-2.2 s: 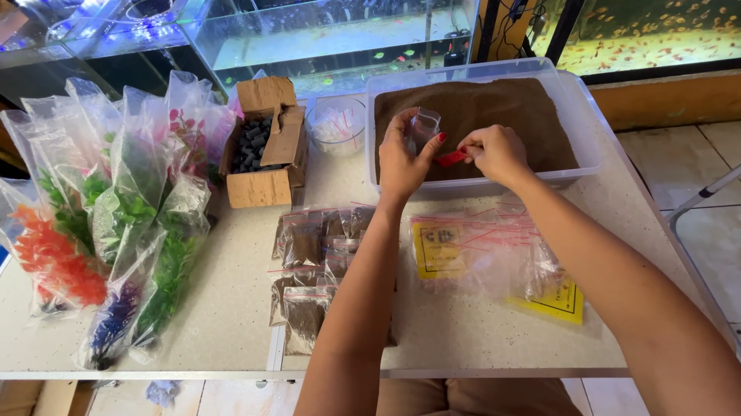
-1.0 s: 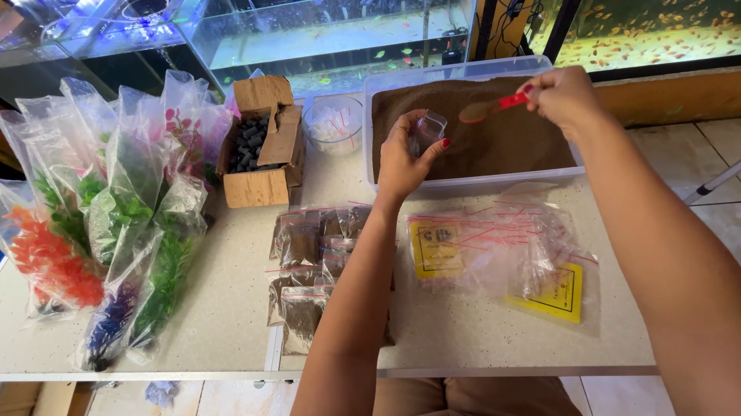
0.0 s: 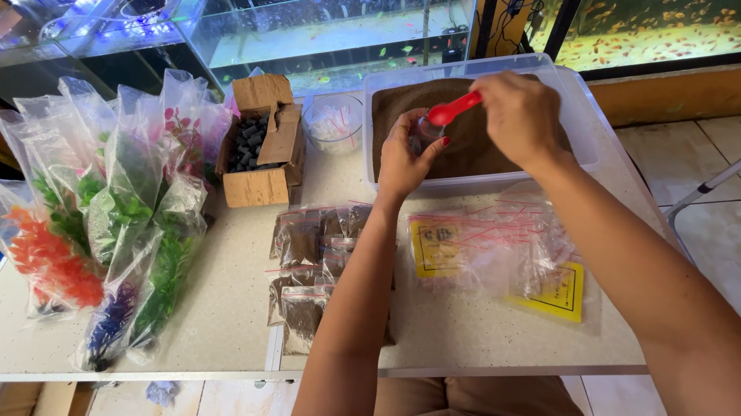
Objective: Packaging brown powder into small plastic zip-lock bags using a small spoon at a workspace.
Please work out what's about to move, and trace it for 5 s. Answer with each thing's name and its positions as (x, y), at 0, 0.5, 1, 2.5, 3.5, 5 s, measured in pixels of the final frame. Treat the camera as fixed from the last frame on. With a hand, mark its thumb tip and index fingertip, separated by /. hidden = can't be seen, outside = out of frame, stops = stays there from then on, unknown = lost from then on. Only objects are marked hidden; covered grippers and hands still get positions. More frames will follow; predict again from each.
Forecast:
small red plastic spoon: (455, 107) (457, 152) (465, 161) (443, 112) (485, 165) hidden
small zip-lock bag for brown powder: (425, 134) (426, 131) (420, 127) (424, 134) (413, 125) (476, 189)
left hand: (449, 140)/(425, 114) (447, 139)/(423, 112) (440, 133)/(415, 111) (444, 139)/(422, 113) (435, 129)/(409, 110) (461, 180)/(453, 171)
right hand: (481, 88)/(471, 88) (476, 144)/(468, 140) (475, 151)/(468, 150) (466, 90)/(451, 96) (508, 161)/(502, 163) (469, 209)/(465, 183)

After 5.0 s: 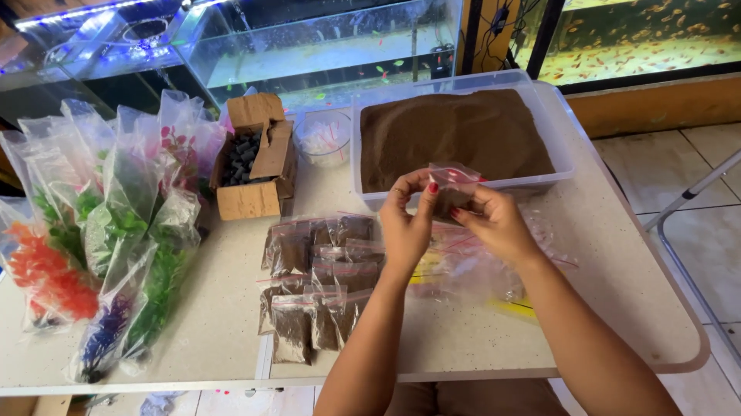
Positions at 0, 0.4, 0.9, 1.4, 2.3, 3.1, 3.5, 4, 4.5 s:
small zip-lock bag for brown powder: (453, 193) (452, 199) (451, 202) (451, 206) (455, 211) (460, 213) (458, 214) (458, 211) (452, 206)
left hand: (438, 184)/(430, 176) (436, 185)/(433, 188) (433, 185)/(430, 188) (433, 187)/(430, 193) (453, 196)/(449, 195) (462, 201)/(460, 197) (452, 198)/(452, 202) (453, 196)/(450, 198) (438, 192)/(440, 195)
right hand: (448, 212)/(444, 188) (452, 216)/(450, 189) (472, 192)/(472, 186) (471, 190)/(472, 192) (461, 200)/(465, 196) (462, 199)/(464, 200) (456, 204)/(460, 203) (464, 197)/(466, 197) (466, 191)/(463, 193)

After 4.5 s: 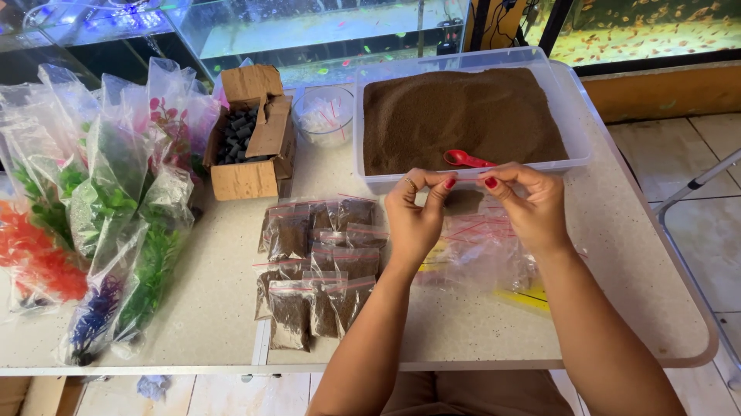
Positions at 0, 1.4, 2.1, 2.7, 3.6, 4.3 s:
small zip-lock bag for brown powder: (464, 193) (469, 208) (466, 206) (475, 212) (281, 260) (292, 268)
left hand: (450, 177)/(452, 181) (469, 187)/(465, 189) (450, 180)/(453, 186) (490, 228)/(476, 226) (290, 266)/(271, 253) (330, 272)/(295, 240)
right hand: (480, 178)/(476, 180) (469, 191)/(472, 189) (485, 184)/(492, 190) (503, 179)/(501, 180) (484, 196)/(480, 188) (475, 216)/(462, 211)

